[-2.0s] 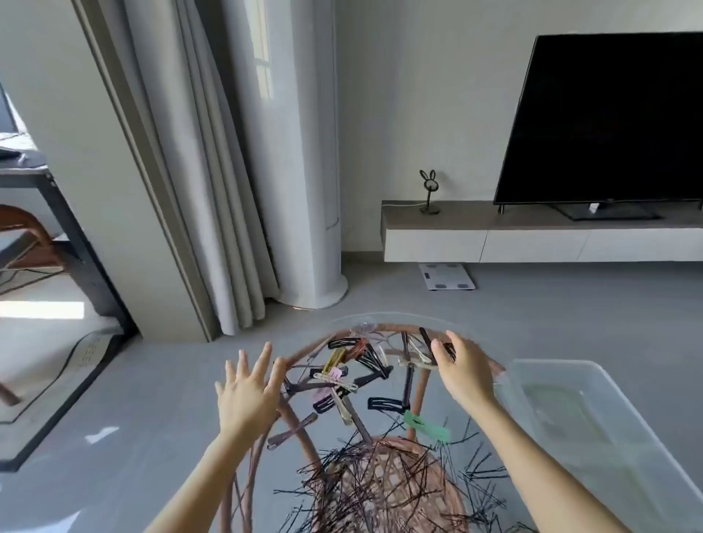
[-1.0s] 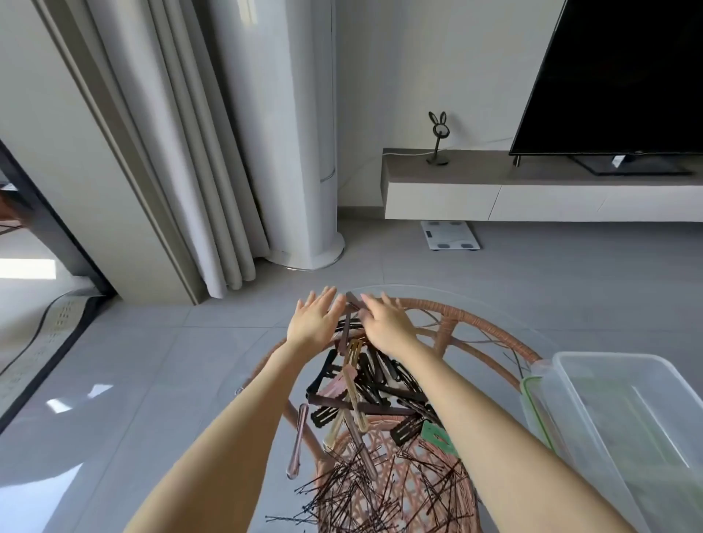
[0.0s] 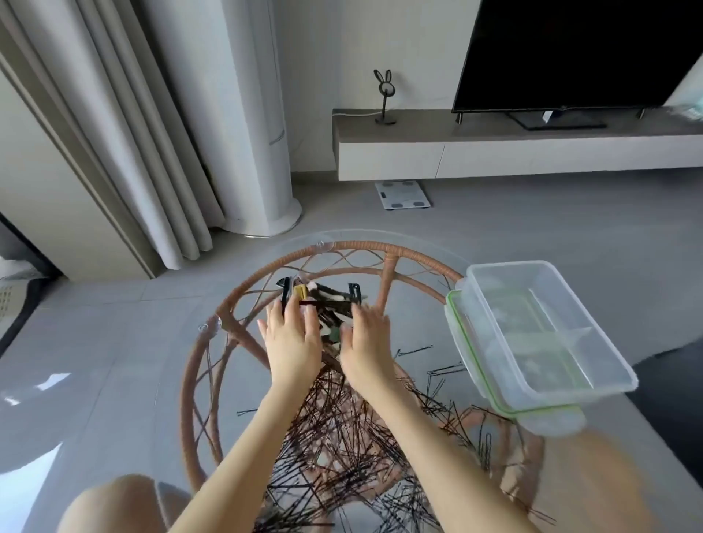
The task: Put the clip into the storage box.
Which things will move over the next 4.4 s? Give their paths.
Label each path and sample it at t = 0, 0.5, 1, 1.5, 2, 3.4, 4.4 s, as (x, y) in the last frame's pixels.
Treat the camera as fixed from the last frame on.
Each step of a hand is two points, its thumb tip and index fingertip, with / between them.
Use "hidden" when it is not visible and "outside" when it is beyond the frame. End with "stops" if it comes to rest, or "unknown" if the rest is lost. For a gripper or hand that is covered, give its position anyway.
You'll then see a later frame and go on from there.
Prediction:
bunch of thin black hairpins: (357, 445) (357, 445) (366, 444) (365, 463) (367, 453) (363, 411) (349, 426)
left hand: (306, 307)/(295, 291) (437, 400)/(437, 389) (436, 401)/(441, 382) (282, 445)/(272, 393) (331, 411)/(316, 384) (336, 395)/(319, 368) (311, 311)/(299, 269)
right hand: (344, 321)/(352, 300) (477, 413)/(470, 390) (453, 486)/(453, 438) (516, 467)/(497, 435) (399, 445)/(392, 417) (417, 406)/(407, 391) (301, 306)/(303, 268)

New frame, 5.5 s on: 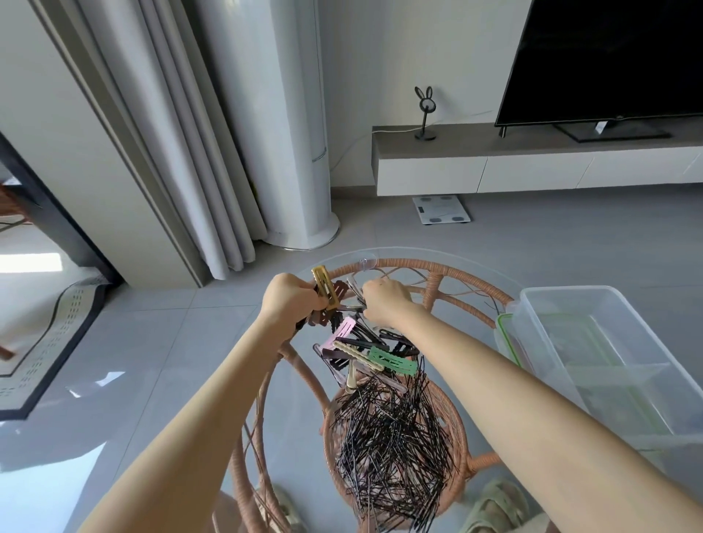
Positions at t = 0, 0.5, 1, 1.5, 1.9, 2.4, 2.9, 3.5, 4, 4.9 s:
clear plastic storage box with green-rimmed lid: (606, 368) (606, 368) (606, 368) (606, 368) (557, 351) (525, 317) stops
bunch of assorted colored hair clips: (351, 326) (370, 316) (539, 302) (385, 348) (385, 348) (385, 348) (362, 343) (364, 332) (467, 238) (376, 350)
left hand: (320, 301)/(322, 308) (343, 293)/(345, 296) (515, 296)/(507, 301) (571, 306)/(565, 316) (479, 341)/(483, 342) (341, 305)/(355, 282) (356, 340)/(347, 306) (353, 311)/(348, 306) (459, 227)/(450, 228) (366, 336)/(374, 307)
right hand: (374, 304)/(371, 301) (402, 261)/(417, 267) (577, 332)/(601, 331) (642, 345)/(657, 330) (598, 323)/(588, 344) (437, 311)/(439, 269) (361, 346)/(375, 309) (367, 321)/(383, 320) (475, 245)/(496, 241) (422, 337)/(406, 302)

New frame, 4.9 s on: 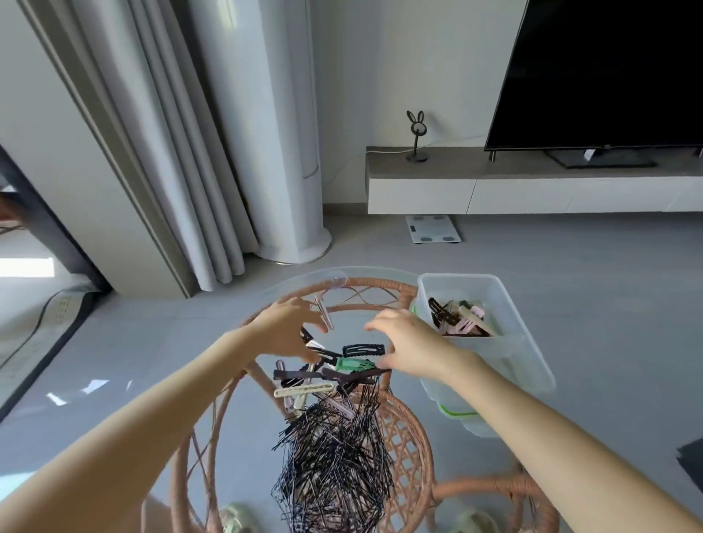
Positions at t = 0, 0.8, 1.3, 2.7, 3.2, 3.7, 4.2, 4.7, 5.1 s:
bunch of assorted colored hair clips: (330, 370) (328, 363) (454, 315) (452, 319) (294, 362) (339, 311) (444, 316) (453, 312) (450, 320)
left hand: (320, 355)/(332, 327) (310, 368)/(306, 359) (335, 320)/(329, 313) (292, 379)/(304, 331) (287, 369)/(278, 352) (288, 379)/(273, 376) (269, 376)/(268, 357) (435, 287)/(440, 278) (367, 298)/(370, 297)
right hand: (375, 359)/(363, 322) (354, 359)/(364, 366) (463, 317)/(461, 310) (281, 384)/(315, 329) (300, 367)/(309, 349) (334, 303)/(339, 302) (443, 310)/(439, 296) (490, 303)/(484, 304) (426, 326)/(421, 318)

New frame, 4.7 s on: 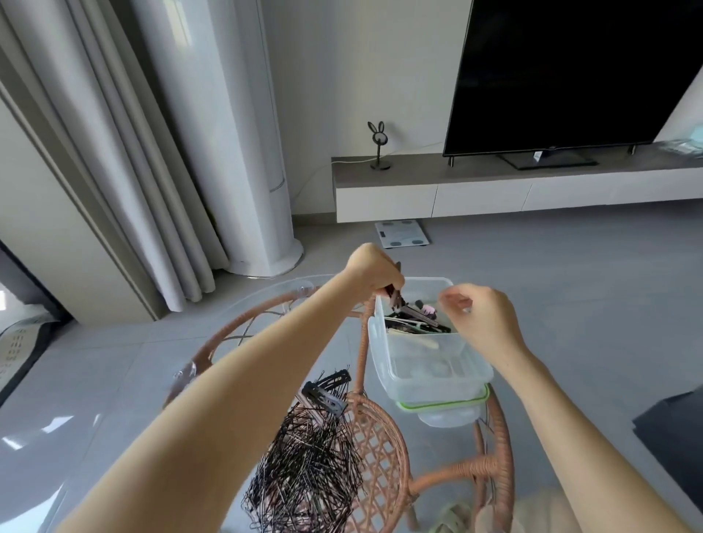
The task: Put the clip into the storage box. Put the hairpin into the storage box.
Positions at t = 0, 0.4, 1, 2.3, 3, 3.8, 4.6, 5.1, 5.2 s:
bunch of thin black hairpins: (308, 470) (308, 470) (308, 470) (308, 470) (308, 470) (308, 470) (306, 492) (305, 455) (305, 452)
left hand: (393, 289)/(397, 280) (331, 304)/(335, 303) (298, 395)/(287, 380) (278, 322)/(297, 308) (325, 299)/(329, 294) (294, 384)/(299, 375) (305, 522)/(281, 418) (289, 503)/(275, 452) (281, 489)/(275, 458)
right hand: (443, 299)/(438, 301) (384, 326)/(380, 319) (311, 399)/(318, 381) (285, 383)/(312, 385) (327, 352)/(330, 365) (338, 423)/(341, 395) outside/(338, 426) (331, 501)/(333, 452) (339, 492)/(337, 462)

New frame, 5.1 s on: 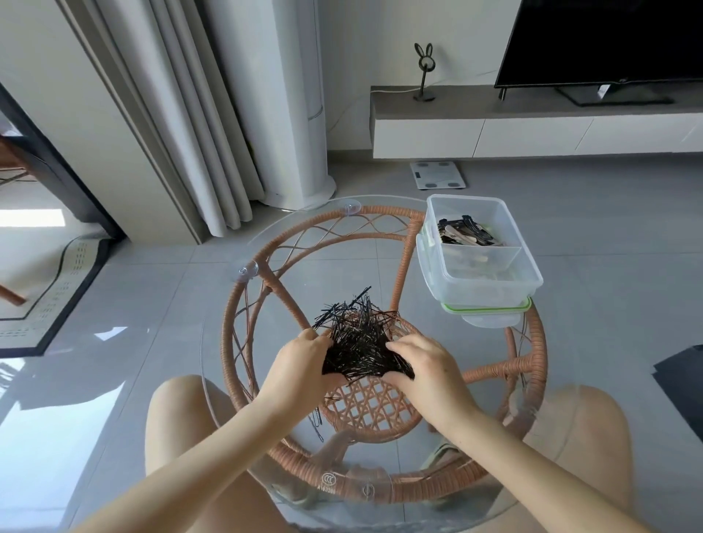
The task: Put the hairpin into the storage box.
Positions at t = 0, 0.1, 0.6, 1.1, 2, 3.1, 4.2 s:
bunch of thin black hairpins: (358, 341) (358, 338) (362, 342) (357, 338) (375, 346) (361, 338) (362, 330)
left hand: (348, 369)/(334, 334) (342, 358)/(334, 338) (327, 316)/(316, 321) (329, 292)/(321, 297) (487, 244)/(472, 248) (357, 378)/(341, 298) (333, 285)/(339, 284)
right hand: (384, 373)/(385, 337) (390, 366)/(389, 345) (416, 323)/(411, 315) (492, 245)/(490, 239) (534, 252)/(525, 254) (363, 383)/(385, 299) (412, 294)/(410, 288)

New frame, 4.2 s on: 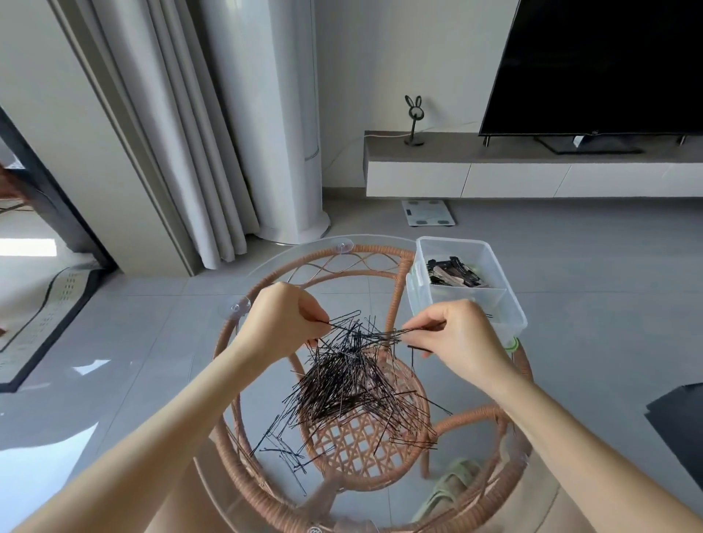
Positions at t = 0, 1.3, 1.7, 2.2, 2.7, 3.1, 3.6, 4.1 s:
bunch of thin black hairpins: (351, 371) (363, 383) (363, 383) (363, 383) (353, 381) (350, 401) (359, 412) (352, 400)
left hand: (324, 326)/(330, 325) (471, 283)/(473, 280) (447, 301)/(465, 295) (295, 379)/(283, 354) (329, 337)/(316, 322) (338, 335)/(343, 326) (355, 446)/(339, 363) (334, 407)/(339, 366)
right hand: (401, 335)/(399, 330) (515, 292)/(502, 294) (493, 298)/(482, 302) (404, 378)/(406, 353) (371, 318)/(371, 304) (354, 350)/(342, 333) (366, 467)/(378, 359) (375, 397)/(367, 365)

